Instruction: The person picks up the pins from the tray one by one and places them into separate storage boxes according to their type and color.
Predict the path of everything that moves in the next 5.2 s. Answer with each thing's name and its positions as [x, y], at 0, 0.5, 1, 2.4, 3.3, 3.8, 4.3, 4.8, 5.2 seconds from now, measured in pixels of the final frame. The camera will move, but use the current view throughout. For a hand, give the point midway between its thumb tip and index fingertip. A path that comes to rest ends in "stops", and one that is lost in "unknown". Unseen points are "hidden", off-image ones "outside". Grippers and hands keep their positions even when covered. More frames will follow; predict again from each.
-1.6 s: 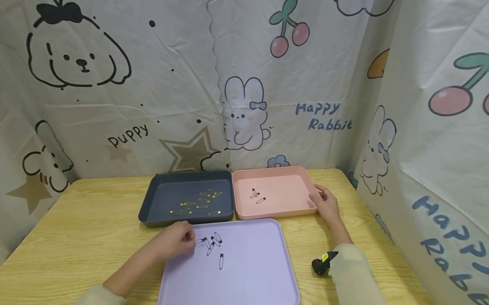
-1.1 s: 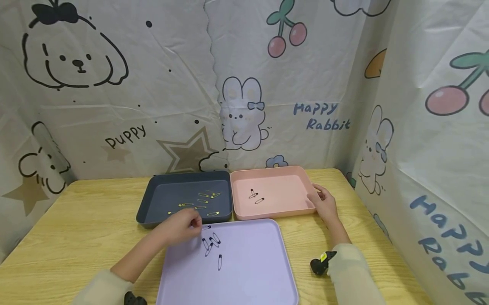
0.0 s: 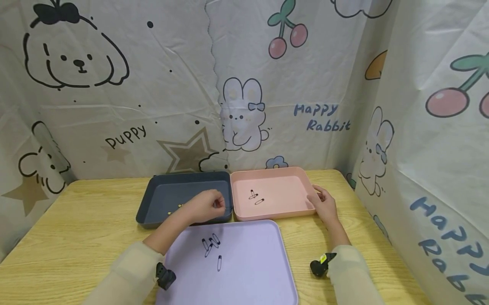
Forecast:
black safety pin: [229, 208] [240, 201] [249, 195] [269, 191] [274, 197] [271, 196] [268, 200] stops
left hand: [222, 208] [234, 201] [243, 197] [264, 194] [268, 200] [265, 199] [262, 194] [257, 192] [250, 194]

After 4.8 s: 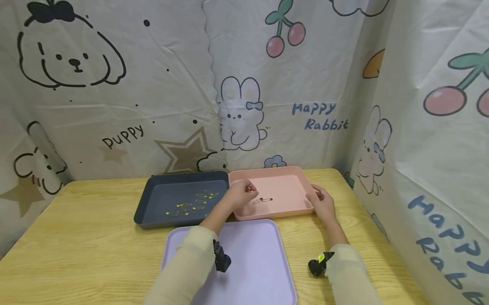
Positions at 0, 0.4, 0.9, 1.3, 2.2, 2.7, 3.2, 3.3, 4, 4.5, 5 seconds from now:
black safety pin: [203, 244] [203, 244] [203, 244] [203, 244] [203, 244] [203, 244] [202, 245] [203, 246] [199, 228] hidden hidden
left hand: [256, 192] [249, 193] [238, 198] [228, 207] [204, 235] [202, 239] [198, 242] [197, 242] [192, 228] [195, 214] [203, 196]

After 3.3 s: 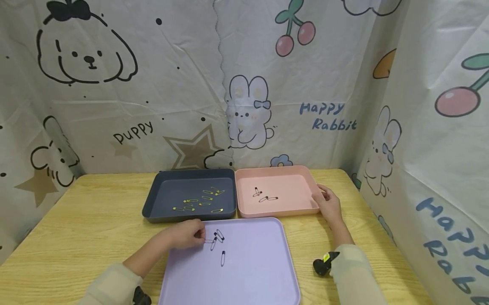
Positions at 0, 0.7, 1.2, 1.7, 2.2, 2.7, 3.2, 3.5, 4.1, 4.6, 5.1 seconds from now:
black safety pin: [209, 241] [205, 223] hidden hidden hidden hidden [245, 172] [251, 173] [251, 176] stops
left hand: [203, 238] [199, 224] [202, 210] [210, 193] [221, 182] [231, 177] [242, 177] [246, 177] [247, 180] stops

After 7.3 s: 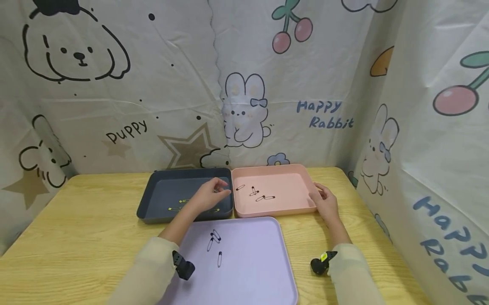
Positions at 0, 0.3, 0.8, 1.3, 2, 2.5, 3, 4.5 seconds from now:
black safety pin: [210, 245] [210, 245] [210, 245] [210, 244] [208, 246] [220, 225] [238, 202] [268, 179]
left hand: [229, 188] [223, 198] [214, 222] [210, 242] [203, 246] [214, 226] [232, 203] [263, 182]

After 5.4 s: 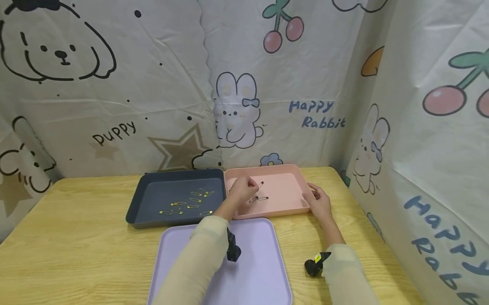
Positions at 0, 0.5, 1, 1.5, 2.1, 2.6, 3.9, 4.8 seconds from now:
left hand: [255, 188] [253, 190] [254, 191] [254, 188] [256, 183] [250, 187] [227, 222] [211, 260]

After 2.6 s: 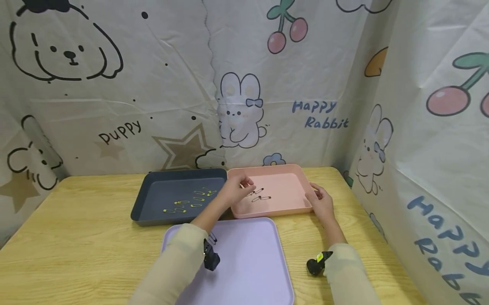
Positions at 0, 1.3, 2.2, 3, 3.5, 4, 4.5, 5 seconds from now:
black safety pin: [215, 262] [215, 262] [215, 260] [213, 260] [226, 239] [232, 212] [238, 199] [245, 193]
left hand: [253, 186] [231, 221] [214, 258] [204, 259] [217, 238] [226, 214] [232, 202] [238, 196]

